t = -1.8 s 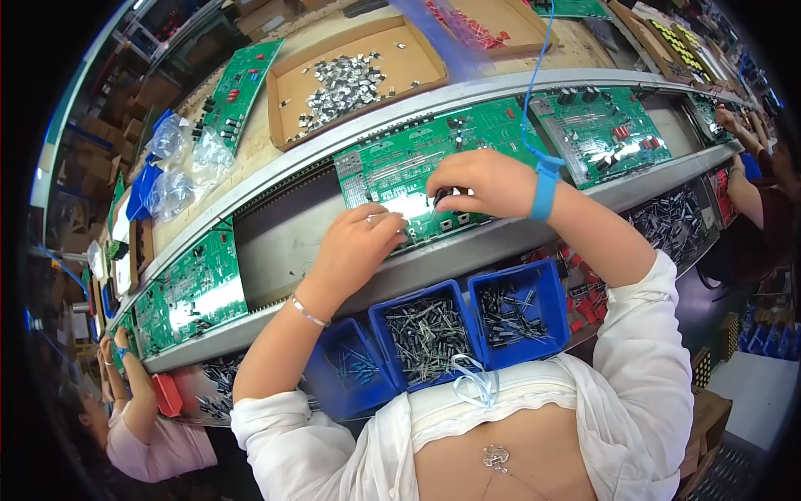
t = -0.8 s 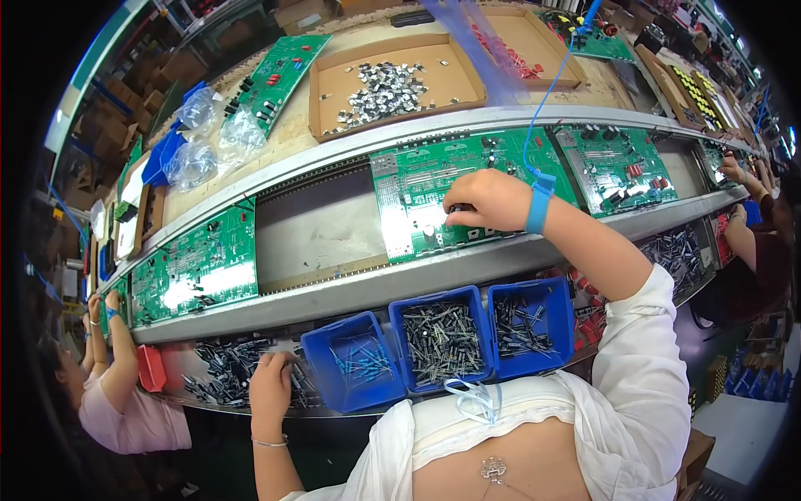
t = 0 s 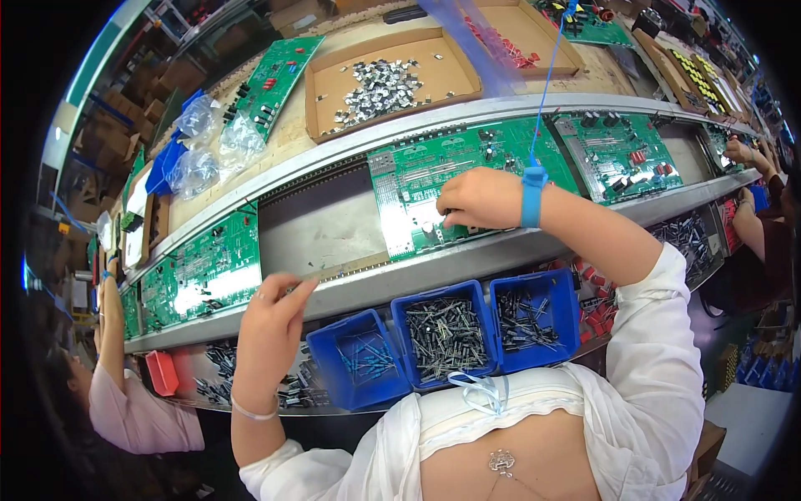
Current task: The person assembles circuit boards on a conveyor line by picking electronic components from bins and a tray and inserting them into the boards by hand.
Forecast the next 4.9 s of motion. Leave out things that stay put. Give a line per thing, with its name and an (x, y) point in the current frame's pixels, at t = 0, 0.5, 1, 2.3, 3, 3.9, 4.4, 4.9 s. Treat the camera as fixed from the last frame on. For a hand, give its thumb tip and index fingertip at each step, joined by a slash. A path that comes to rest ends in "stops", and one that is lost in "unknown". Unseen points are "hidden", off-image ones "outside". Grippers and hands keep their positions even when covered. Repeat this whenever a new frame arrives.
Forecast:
black cylindrical capacitor: (309, 281) (375, 154) (397, 131) (415, 128) (421, 134) (403, 149) stops
black cylindrical capacitor: hidden hidden hidden hidden (676, 241) (466, 122) stops
left hand: (299, 306)/(311, 285) (377, 159)/(380, 144) (400, 132)/(404, 126) (416, 126)/(428, 120) (416, 136)/(435, 126) (304, 374)/(288, 355) (294, 371)/(282, 358) (287, 373)/(276, 359)
right hand: (448, 229)/(448, 212) (452, 225)/(455, 213) (576, 238)/(560, 210) (666, 258)/(670, 240) (680, 248)/(681, 237) (463, 126)/(463, 119) (461, 126)/(458, 121) (458, 128)/(453, 121)

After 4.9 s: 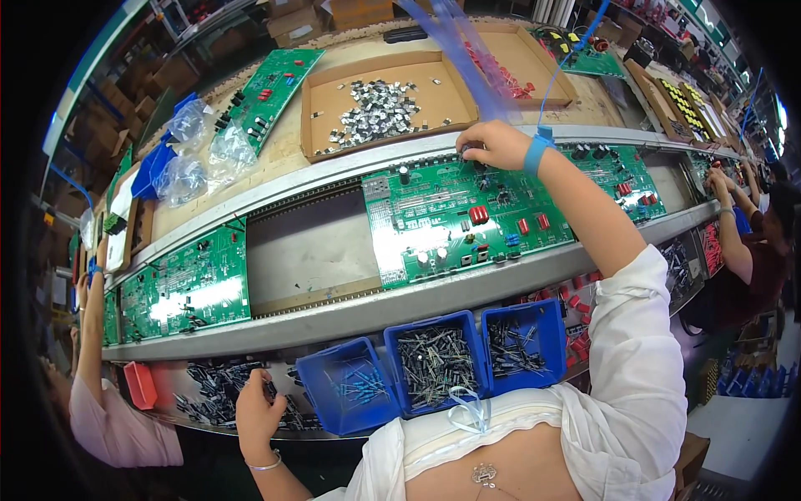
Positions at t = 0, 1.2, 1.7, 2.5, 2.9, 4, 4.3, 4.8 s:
black cylindrical capacitor: (268, 388) (287, 319) (407, 153) (413, 151) (411, 155) (418, 169) stops
black cylindrical capacitor: hidden hidden hidden hidden (655, 270) (499, 144) (443, 145) (441, 149)
left hand: (278, 396)/(267, 382) (291, 327)/(289, 307) (425, 152)/(428, 143) (442, 149)/(431, 144) (446, 149)/(437, 144) (308, 325)/(313, 318) (284, 331)/(288, 326) (282, 329)/(285, 323)
right hand: (466, 157)/(461, 149) (466, 167)/(465, 160) (601, 271)/(598, 259) (649, 288)/(655, 270) (655, 289)/(654, 271) (509, 152)/(498, 142) (446, 148)/(439, 144) (440, 154)/(435, 148)

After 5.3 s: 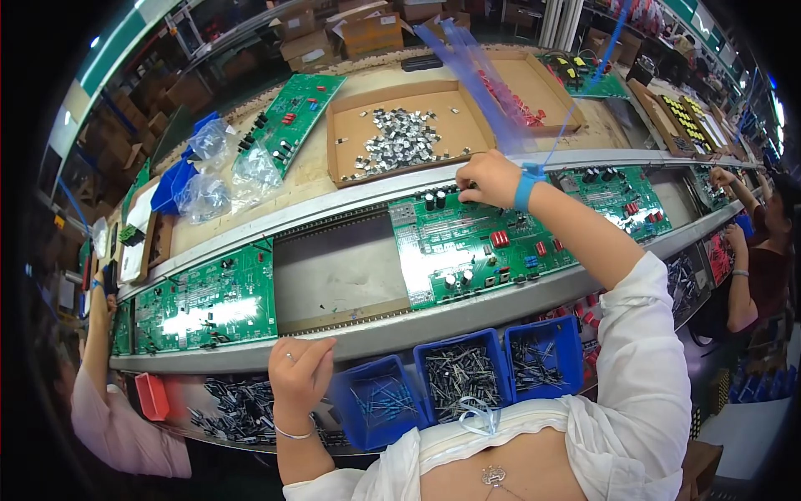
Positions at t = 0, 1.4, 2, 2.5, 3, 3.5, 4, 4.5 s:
green circuit board: (487, 234) (594, 206) (612, 209) stops
green circuit board: (204, 299) (267, 280) (447, 246) stops
black cylindrical capacitor: (468, 187) (609, 184) hidden hidden hidden hidden hidden hidden
left hand: (326, 349)/(330, 344) (224, 329)/(216, 317) (393, 322)/(395, 306) (377, 399)/(375, 380) (450, 316)/(458, 296) (470, 345)/(492, 304) (400, 420)/(411, 396) (403, 414)/(409, 407)
right hand: (465, 197)/(467, 189) (573, 272)/(566, 264) (460, 412)/(451, 407) (393, 411)/(391, 407) (389, 419)/(383, 412) (437, 437)/(427, 431) (497, 262)/(487, 257) (493, 267)/(485, 261)

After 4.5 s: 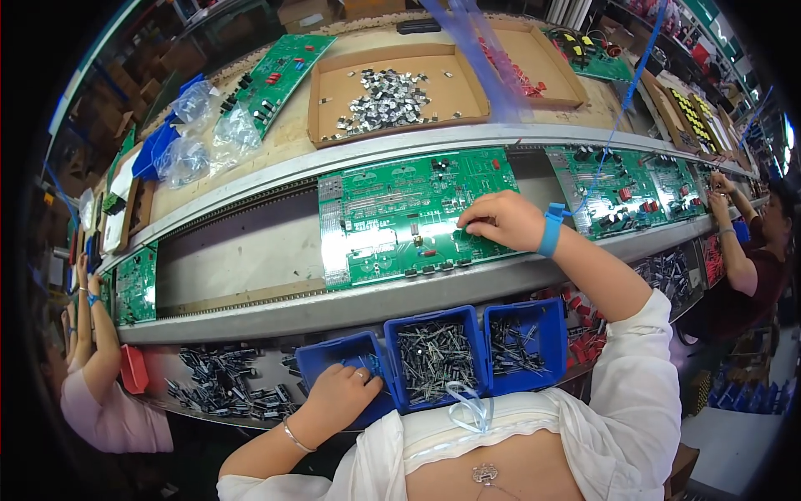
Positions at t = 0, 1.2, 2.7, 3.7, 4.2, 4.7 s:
small blue capacitor: (464, 225) (468, 239) hidden hidden (468, 242) (468, 242)
left hand: (365, 393)/(373, 384) (342, 390)/(355, 379) (489, 230)/(487, 227) (484, 234)/(489, 232) (438, 258)/(477, 239) (343, 411)/(349, 393)
right hand: (471, 232)/(462, 225) (487, 246)/(472, 239) (372, 390)/(364, 385) (373, 392)/(369, 387) (371, 410)/(360, 405) (454, 268)/(431, 269)

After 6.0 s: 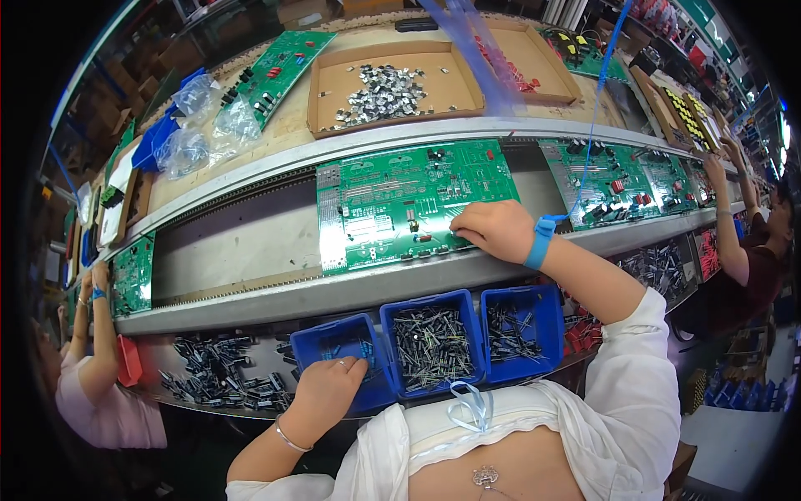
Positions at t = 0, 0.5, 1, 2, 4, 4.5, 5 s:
left hand: (354, 380)/(361, 367) (344, 368)/(351, 361) (434, 224)/(434, 218) (478, 209)/(480, 207) (435, 364)/(447, 351) (433, 352)/(435, 348) (428, 356)/(433, 351)
right hand: (461, 234)/(456, 228) (469, 236)/(456, 233) (465, 336)/(450, 330) (419, 381)/(420, 375) (449, 157)/(444, 157) (449, 153)/(445, 154) (444, 167)/(440, 163)

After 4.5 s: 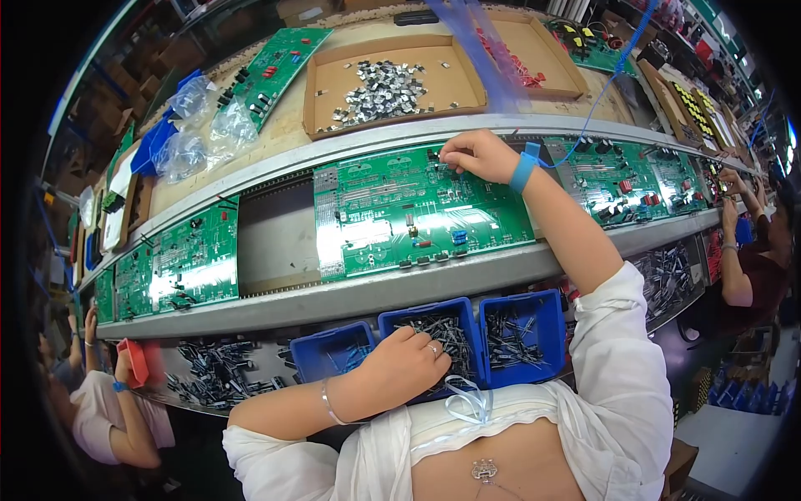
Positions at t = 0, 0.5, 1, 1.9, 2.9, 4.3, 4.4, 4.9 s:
left hand: (427, 368)/(430, 364) (423, 373)/(427, 367) (425, 368)/(438, 359) (432, 354)/(449, 344) (473, 159)/(472, 155) (471, 184)/(475, 175) (489, 207)/(495, 194) (533, 345)/(534, 336)
right hand: (445, 159)/(442, 159) (441, 174)/(436, 170) (441, 174)/(437, 170) (442, 173)/(441, 168) (464, 368)/(459, 362) (519, 168)/(513, 165) (510, 172)/(506, 169) (485, 172)/(481, 169)

